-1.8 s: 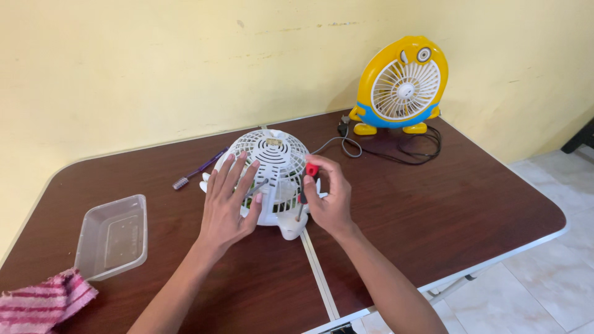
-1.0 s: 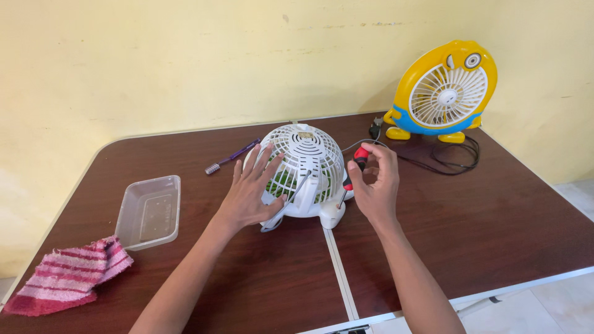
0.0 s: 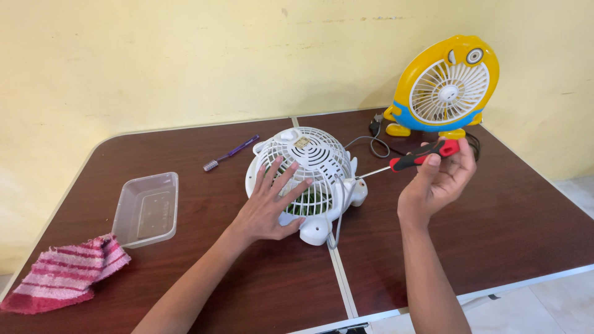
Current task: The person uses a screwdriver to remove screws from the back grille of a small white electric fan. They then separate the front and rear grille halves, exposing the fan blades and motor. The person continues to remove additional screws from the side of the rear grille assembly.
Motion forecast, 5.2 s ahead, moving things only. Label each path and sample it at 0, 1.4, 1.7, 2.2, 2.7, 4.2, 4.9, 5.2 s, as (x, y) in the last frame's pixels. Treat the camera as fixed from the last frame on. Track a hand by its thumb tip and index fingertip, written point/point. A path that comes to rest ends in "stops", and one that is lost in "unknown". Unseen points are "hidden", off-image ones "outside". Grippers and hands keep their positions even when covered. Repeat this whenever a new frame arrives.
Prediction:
red and black screwdriver: (411, 160) (335, 192) (336, 193) (332, 198) (330, 195) (322, 193) (297, 190) (304, 186)
left hand: (301, 221)/(310, 181) (300, 220)/(310, 180) (301, 220)/(310, 180) (300, 220)/(310, 180) (302, 220)/(310, 180) (301, 214)/(309, 178) (294, 207)/(293, 173) (293, 210)/(291, 171)
right hand: (434, 157)/(461, 142) (338, 185)/(350, 165) (340, 187)/(353, 167) (336, 191)/(346, 171) (333, 189)/(345, 168) (327, 186)/(330, 167) (300, 186)/(297, 165) (307, 179)/(305, 159)

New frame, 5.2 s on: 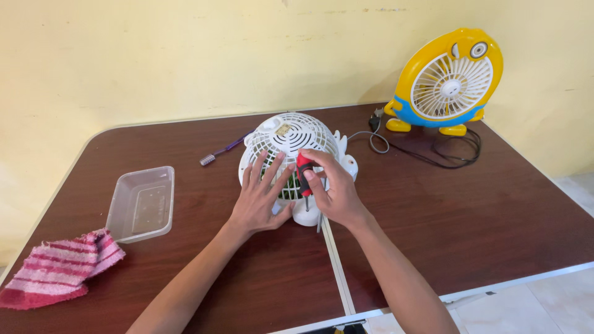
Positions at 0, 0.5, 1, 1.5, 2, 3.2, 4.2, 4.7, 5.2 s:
red and black screwdriver: (304, 179) (341, 161) (344, 161) (344, 159) (346, 159) (354, 149) (328, 168) stops
left hand: (293, 203)/(291, 164) (300, 211)/(308, 177) (301, 211)/(308, 178) (300, 213)/(307, 179) (287, 199)/(287, 166) stops
right hand: (308, 172)/(305, 151) (341, 157)/(347, 139) (337, 155)/(351, 140) (341, 156)/(347, 138) (346, 155)/(350, 135) (353, 148)/(362, 126) (327, 164)/(341, 144) (329, 163)/(343, 142) (325, 165)/(338, 144)

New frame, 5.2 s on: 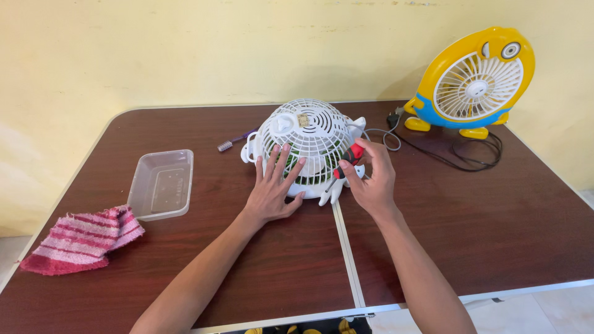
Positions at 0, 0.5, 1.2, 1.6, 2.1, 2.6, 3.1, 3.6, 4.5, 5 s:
right hand: (343, 161)/(359, 141) (328, 165)/(346, 141) (335, 159)/(345, 138) (337, 159)/(349, 141) stops

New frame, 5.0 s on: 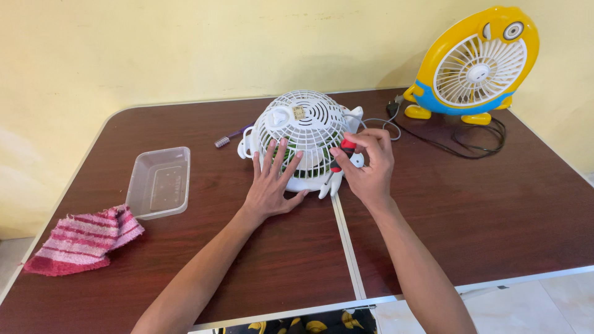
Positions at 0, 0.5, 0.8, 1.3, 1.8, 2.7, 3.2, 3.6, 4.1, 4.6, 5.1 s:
left hand: (306, 194)/(301, 152) (307, 193)/(300, 152) (306, 193)/(299, 152) (301, 192)/(297, 152) (279, 183)/(274, 143) (282, 188)/(274, 150) stops

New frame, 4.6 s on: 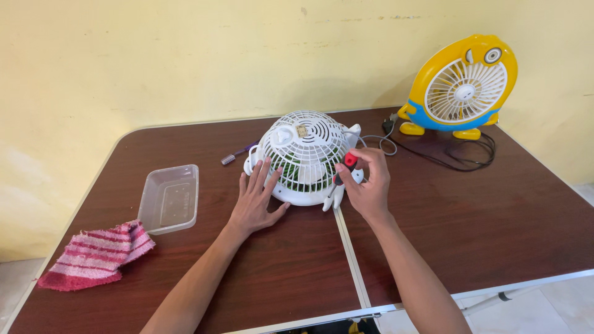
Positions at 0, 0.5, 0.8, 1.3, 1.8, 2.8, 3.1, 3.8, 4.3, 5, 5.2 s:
right hand: (339, 165)/(351, 150) (339, 166)/(349, 147) (342, 167)/(348, 150) (346, 163)/(353, 148) (346, 165)/(350, 151) (354, 162)/(359, 150) (353, 160)/(361, 148) (344, 163)/(350, 148) stops

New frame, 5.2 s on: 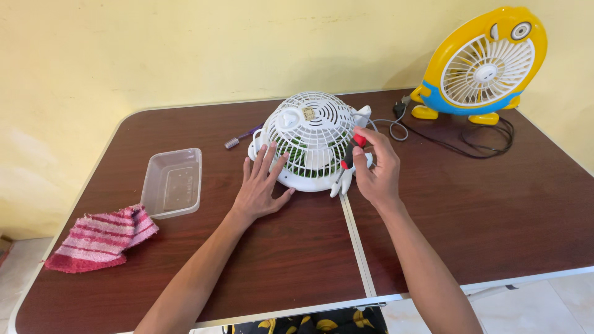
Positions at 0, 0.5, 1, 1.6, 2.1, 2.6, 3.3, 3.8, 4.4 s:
red and black screwdriver: (351, 154) (349, 154) (349, 155) (349, 155) (352, 158) (352, 161) (352, 154) (390, 149) (447, 167)
right hand: (353, 148)/(357, 128) (347, 149)/(357, 129) (348, 151)/(357, 132) (349, 150)/(359, 134) (347, 151)/(361, 136) (350, 149)/(361, 134) (354, 150)/(359, 131) (403, 134)/(423, 119) (446, 142)/(459, 136)

